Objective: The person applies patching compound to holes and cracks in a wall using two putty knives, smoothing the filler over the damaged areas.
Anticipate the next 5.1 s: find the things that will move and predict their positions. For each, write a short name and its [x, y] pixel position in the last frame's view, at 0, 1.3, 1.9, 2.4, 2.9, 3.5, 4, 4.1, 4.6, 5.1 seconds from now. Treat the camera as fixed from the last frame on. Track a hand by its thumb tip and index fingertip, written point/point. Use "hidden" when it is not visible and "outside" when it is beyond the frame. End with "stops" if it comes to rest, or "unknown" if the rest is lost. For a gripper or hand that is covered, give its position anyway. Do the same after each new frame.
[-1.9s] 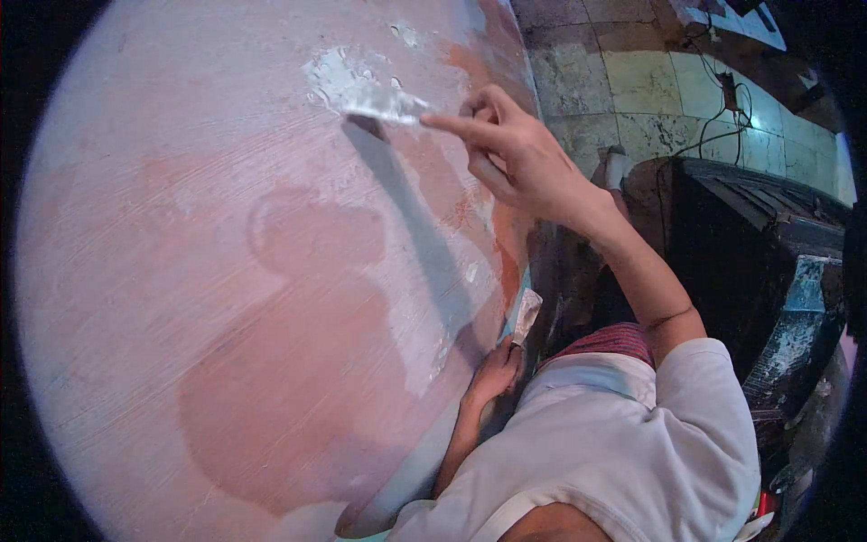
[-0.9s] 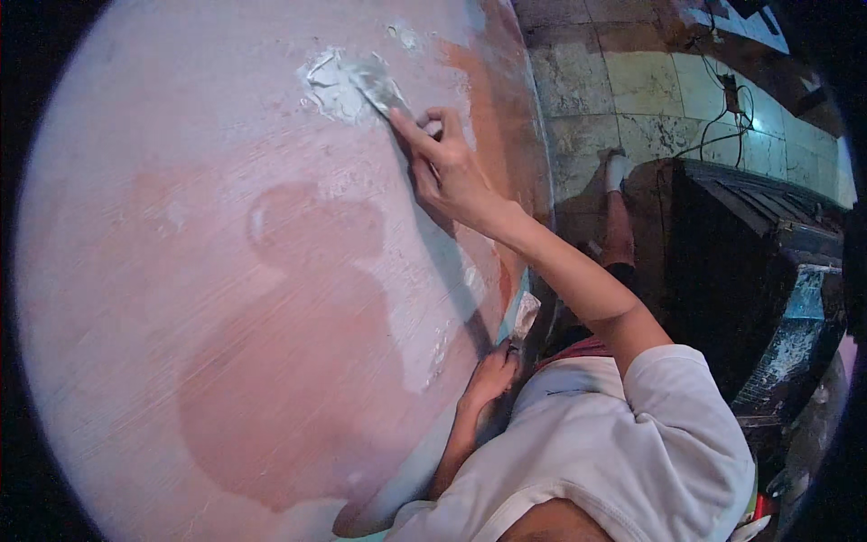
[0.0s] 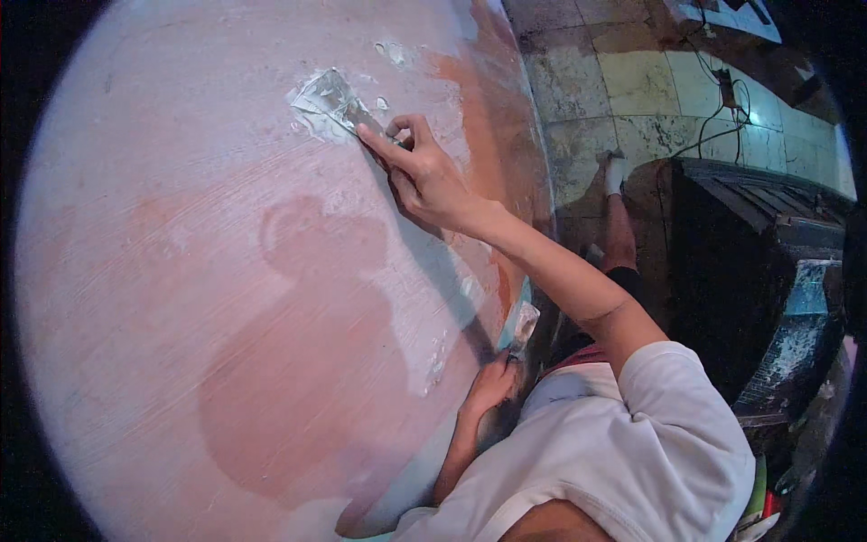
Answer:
metal putty knife with dark handle: [360, 122] [368, 152] [356, 125] [357, 124] [367, 75] [375, 143] [344, 105] [359, 119] [364, 100] [394, 131]
right hand: [397, 163]/[361, 127] [408, 201]/[377, 158] [395, 167]/[362, 126] [399, 168]/[369, 126] [416, 111]/[382, 79] [409, 183]/[384, 151] [401, 140]/[367, 112] [405, 158]/[372, 131] [420, 132]/[385, 110] [452, 153]/[408, 134]

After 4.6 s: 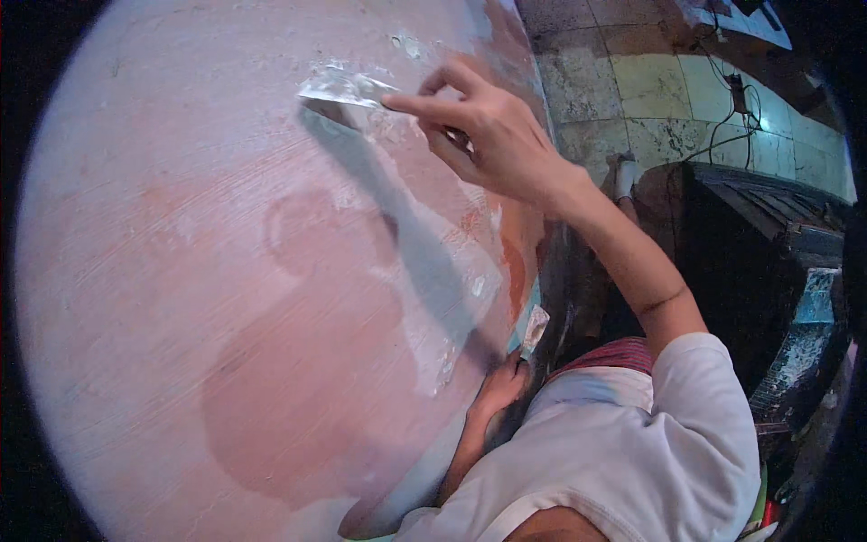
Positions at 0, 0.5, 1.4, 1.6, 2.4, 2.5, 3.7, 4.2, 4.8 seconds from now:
metal putty knife with dark handle: [375, 95] [406, 127] [368, 93] [406, 134] [410, 97] [397, 87] [393, 114] [385, 116] [367, 116]
right hand: [432, 129]/[396, 106] [465, 151]/[420, 131] [421, 128]/[387, 103] [453, 164]/[417, 137] [437, 125]/[418, 92] [441, 117]/[418, 85] [459, 134]/[423, 114] [420, 155]/[401, 115] [404, 156]/[374, 124]

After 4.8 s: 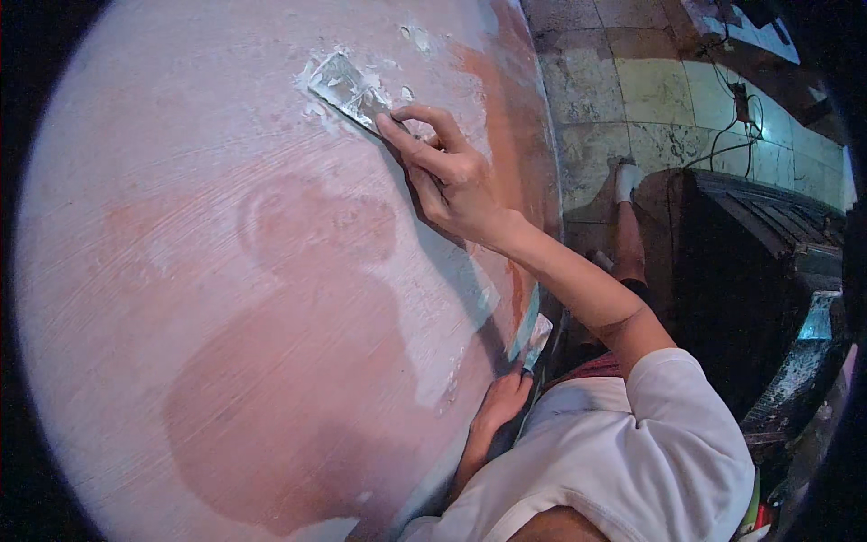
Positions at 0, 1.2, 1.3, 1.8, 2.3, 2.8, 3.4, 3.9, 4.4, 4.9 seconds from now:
metal putty knife with dark handle: [374, 112] [369, 113] [372, 112] [373, 111] [421, 146] [385, 57] [384, 146] [388, 71] [402, 112] [418, 151]
putty knife with filler-coated blade: [532, 355] [520, 354] stops
left hand: [528, 372]/[520, 355] [516, 368]/[510, 377] [516, 368]/[511, 378] [518, 368]/[513, 369] [513, 362]/[507, 369] [521, 357]/[514, 354] stops
right hand: [412, 159]/[383, 122] [416, 156]/[377, 125] [417, 154]/[379, 124] [417, 155]/[379, 121] [461, 178]/[433, 147] [449, 79]/[404, 54] [468, 155]/[413, 131] [453, 91]/[413, 70] [478, 139]/[425, 114] [490, 162]/[440, 141]

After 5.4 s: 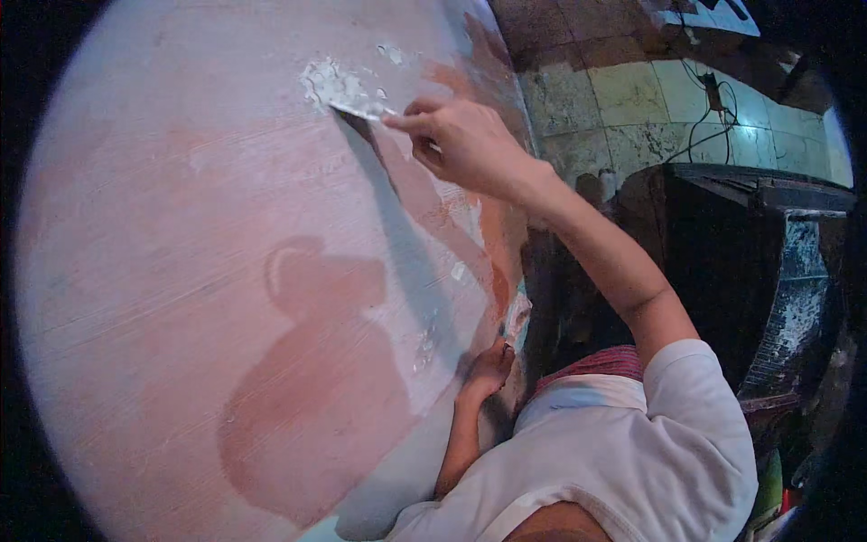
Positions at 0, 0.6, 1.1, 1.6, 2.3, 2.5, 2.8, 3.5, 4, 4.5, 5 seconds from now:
metal putty knife with dark handle: [378, 117] [384, 102] [399, 92] [398, 100] [361, 99] [358, 104] [363, 106] [365, 93] [401, 92] [366, 101] [360, 91]
right hand: [423, 136]/[393, 119] [427, 115]/[400, 98] [439, 104]/[414, 89] [428, 123]/[408, 104] [388, 133]/[372, 104] [384, 137]/[368, 106] [387, 138]/[373, 110] [392, 122]/[370, 97] [432, 121]/[402, 97] [399, 130]/[375, 108] [406, 113]/[369, 94]

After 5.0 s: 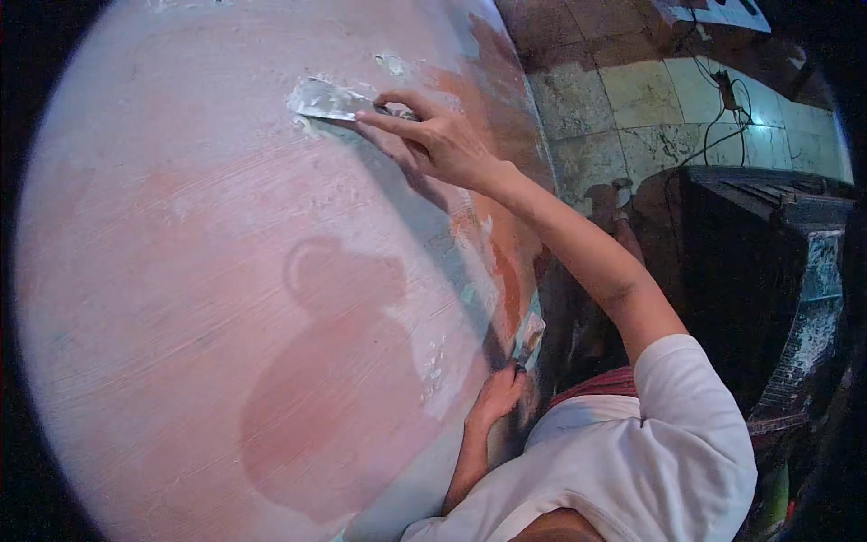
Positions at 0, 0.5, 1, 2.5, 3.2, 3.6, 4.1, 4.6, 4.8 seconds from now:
metal putty knife with dark handle: [354, 108] [361, 64] [329, 95] [346, 89] [358, 94] [351, 76] [358, 69] [322, 66] [326, 84]
right hand: [406, 129]/[363, 112] [417, 96]/[372, 73] [398, 115]/[349, 93] [414, 75]/[365, 73] [418, 77]/[370, 79] [415, 60]/[368, 66] [416, 60]/[373, 57] [394, 62]/[341, 60] [393, 83]/[349, 80]

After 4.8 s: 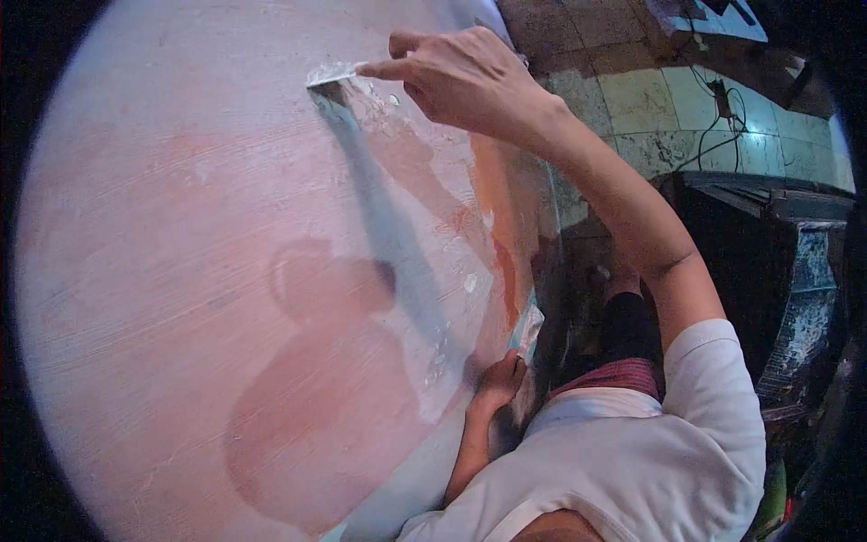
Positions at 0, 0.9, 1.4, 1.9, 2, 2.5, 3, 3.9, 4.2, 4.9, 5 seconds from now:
metal putty knife with dark handle: [352, 70] [378, 81] [403, 126] [403, 120] [420, 138] [395, 134] [400, 115] [428, 135] [407, 105] [408, 133] [412, 131]
right hand: [414, 74]/[374, 69] [443, 94]/[397, 82] [456, 131]/[416, 120] [453, 145]/[415, 126] [463, 164]/[426, 144] [425, 173]/[404, 140] [440, 151]/[413, 120] [477, 159]/[439, 136] [456, 129]/[421, 106] [434, 168]/[417, 140] [439, 164]/[420, 136]

